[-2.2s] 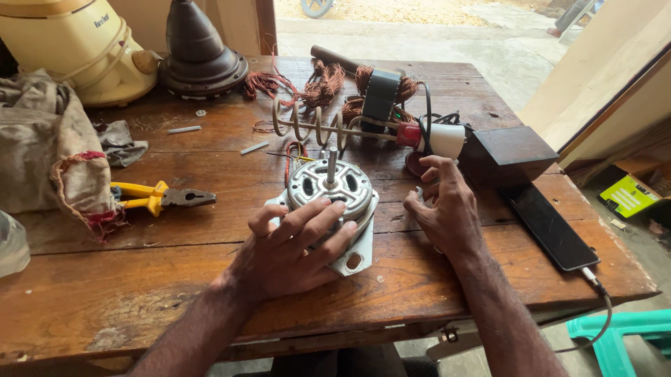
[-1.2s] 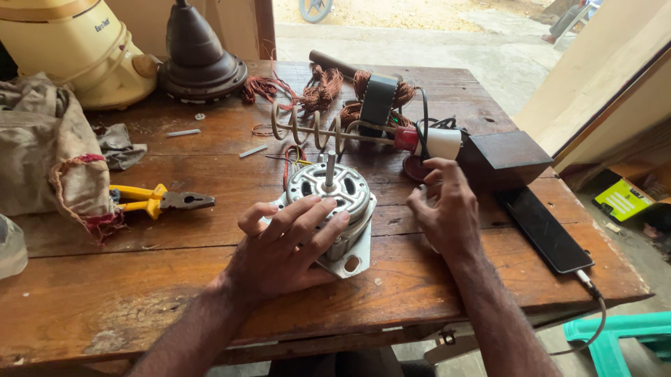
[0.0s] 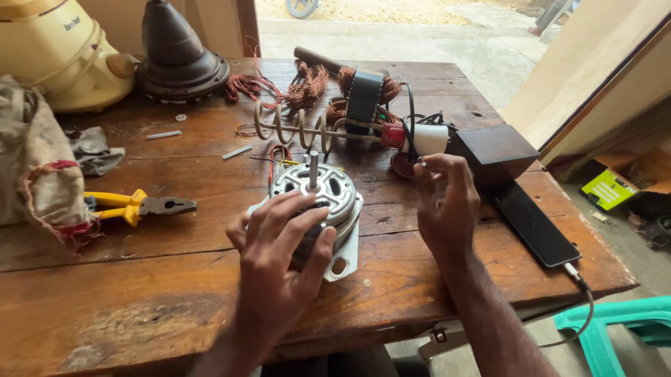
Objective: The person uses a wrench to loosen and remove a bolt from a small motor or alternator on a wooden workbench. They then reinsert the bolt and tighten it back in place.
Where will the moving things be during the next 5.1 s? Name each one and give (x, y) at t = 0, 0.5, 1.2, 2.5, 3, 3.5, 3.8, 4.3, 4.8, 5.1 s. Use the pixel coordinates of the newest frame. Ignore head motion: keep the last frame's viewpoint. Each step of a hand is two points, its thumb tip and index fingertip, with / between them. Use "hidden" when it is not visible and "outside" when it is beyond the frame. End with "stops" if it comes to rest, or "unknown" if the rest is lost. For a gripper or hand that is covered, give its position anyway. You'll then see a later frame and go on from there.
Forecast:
silver electric motor: (312, 212) (315, 215) (314, 219) (294, 215) (284, 204) (282, 201) (285, 200) (288, 201) (295, 203) (295, 199)
silver open-end wrench: (423, 164) (426, 162) (429, 167) (342, 197) (334, 186) (330, 185) (333, 180) (346, 186) (365, 170) (356, 163)
left hand: (332, 233)/(321, 214) (322, 244)/(321, 239) (264, 198)/(271, 235) (283, 179)/(294, 165) (272, 166)/(285, 154) (273, 169)/(285, 156) (276, 169)/(283, 158) (281, 167)/(287, 166) (289, 162)/(299, 168) (284, 163)/(292, 167)
right hand: (418, 165)/(429, 162) (418, 162)/(430, 158) (431, 166)/(436, 157) (354, 196)/(359, 189) (350, 190)/(347, 179) (342, 195)/(343, 188) (341, 187)/(345, 182) (362, 169)/(365, 178) (375, 127)/(392, 112) (358, 127)/(376, 109)

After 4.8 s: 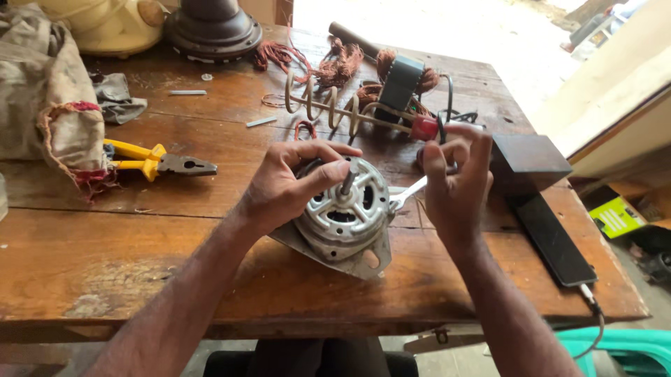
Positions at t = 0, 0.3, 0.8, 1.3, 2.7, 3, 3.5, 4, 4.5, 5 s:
silver electric motor: (342, 212) (342, 207) (369, 203) (339, 208) (336, 197) (340, 203) (340, 203) (341, 197) stops
silver open-end wrench: (417, 187) (405, 176) (420, 174) (410, 178) (393, 168) stops
left hand: (342, 168)/(348, 174) (336, 168)/(341, 172) (407, 183)/(393, 175) (404, 186)/(390, 181) (285, 173)/(292, 163) (284, 172)/(282, 171) (350, 296)/(306, 258) (371, 226)/(404, 195) (346, 241)/(380, 208) (355, 221)/(379, 196)
right hand: (432, 142)/(451, 129) (410, 137)/(430, 120) (442, 142)/(458, 141) (422, 147)/(430, 150) (389, 164)/(392, 173) (396, 171)/(403, 187) (410, 176)/(409, 191) (408, 170)/(415, 183) (398, 177)/(401, 193) (391, 187)/(399, 191)

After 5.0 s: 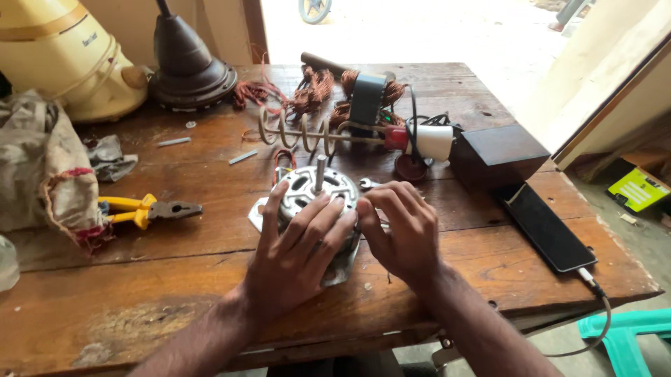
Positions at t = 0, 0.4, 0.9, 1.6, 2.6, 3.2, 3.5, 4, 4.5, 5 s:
silver electric motor: (317, 213) (305, 212) (305, 208) (303, 204) (308, 204) (308, 205) (305, 199) (303, 199) stops
left hand: (334, 235)/(348, 210) (327, 231)/(337, 208) (333, 231)/(341, 206) (327, 230)/(331, 209) (264, 169)/(276, 159) (265, 173)/(271, 164) (254, 168)/(255, 157) (247, 165)/(257, 165) (230, 156)/(240, 159) (251, 160)/(262, 152)
right hand: (359, 200)/(368, 202) (347, 210)/(354, 209) (344, 206)/(362, 199) (344, 206)/(351, 199) (360, 185)/(370, 169) (354, 183)/(355, 186) (356, 178)/(362, 196) (346, 177)/(354, 193) (343, 173)/(358, 194) (341, 173)/(354, 192)

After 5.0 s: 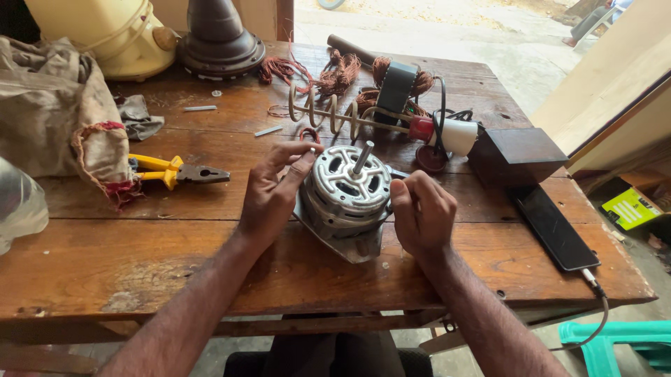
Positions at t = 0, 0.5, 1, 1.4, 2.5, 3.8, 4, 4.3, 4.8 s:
silver electric motor: (348, 196) (348, 196) (348, 196) (346, 193) (338, 189) (333, 183) stops
silver open-end wrench: (404, 175) (404, 175) (404, 175) (404, 175) (412, 175) (405, 212) (407, 218) (408, 221) (411, 229)
left hand: (310, 156)/(320, 150) (306, 157)/(318, 155) (304, 156)/(315, 149) (308, 160)/(308, 142) (367, 233)/(367, 197) (351, 247)/(366, 186) (358, 215)/(376, 195) (359, 215)/(372, 191) (354, 222)/(363, 199)
right hand: (397, 179)/(405, 199) (392, 179)/(409, 204) (392, 179)/(399, 192) (397, 184)/(396, 193) (392, 180)/(396, 170) (397, 213)/(394, 196) (398, 217)/(396, 199) (399, 214)/(402, 201) (405, 218)/(407, 208)

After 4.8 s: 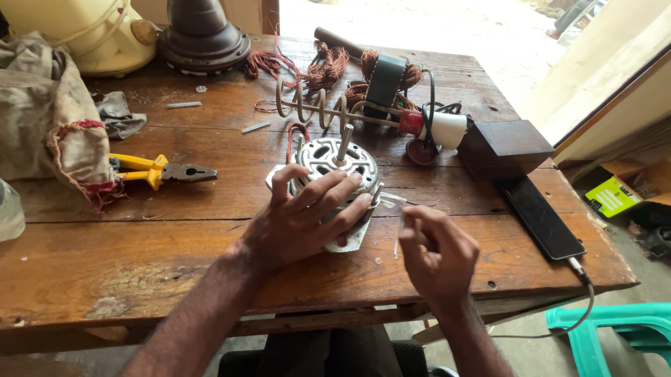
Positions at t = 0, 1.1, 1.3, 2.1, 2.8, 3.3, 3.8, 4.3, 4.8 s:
silver open-end wrench: (417, 230) (414, 215) (414, 218) (404, 224) (411, 161) (407, 198) (401, 209) stops
left hand: (358, 225)/(368, 202) (360, 207)/(366, 177) (361, 208)/(367, 178) (368, 214)/(374, 187) (365, 211)/(370, 190) (361, 212)/(370, 191) (359, 211)/(367, 197) (356, 204)/(364, 190) (361, 212)/(369, 200)
right hand: (409, 219)/(411, 209) (406, 214)/(406, 194) (405, 214)/(405, 195) (400, 226)/(396, 211) (432, 141)/(419, 151) (384, 190)/(391, 191) (380, 188)/(385, 185) (377, 201)/(384, 198) (379, 204)/(381, 201)

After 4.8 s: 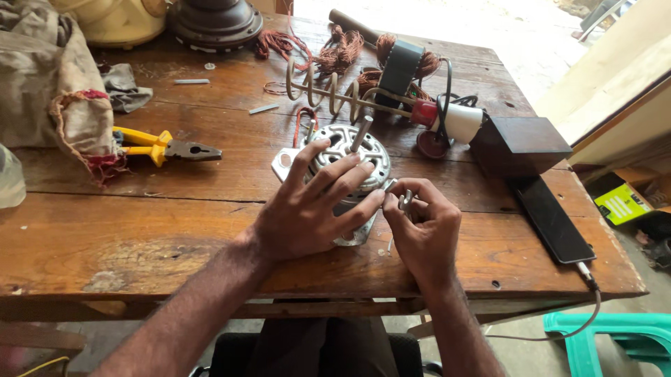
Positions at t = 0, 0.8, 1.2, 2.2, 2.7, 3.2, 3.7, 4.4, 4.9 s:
silver electric motor: (344, 178) (346, 179) (345, 177) (339, 170) (339, 164) stops
silver open-end wrench: (406, 202) (403, 200) (401, 200) (399, 192) (390, 201) (394, 193) (414, 193) (396, 221) (407, 215)
left hand: (369, 204)/(379, 193) (369, 209)/(379, 196) (367, 207)/(378, 194) (364, 192)/(372, 170) (350, 184)/(373, 170) (348, 183)/(357, 158) (356, 182)/(360, 161) (344, 179)/(352, 156) (346, 184)/(353, 160)
right hand: (387, 197)/(391, 194) (387, 197)/(391, 187) (386, 196)/(390, 192) (381, 184)/(386, 180) (371, 191)/(378, 184) (375, 187)/(380, 183) (399, 181)/(392, 183) (396, 236)/(388, 219) (409, 223)/(399, 213)

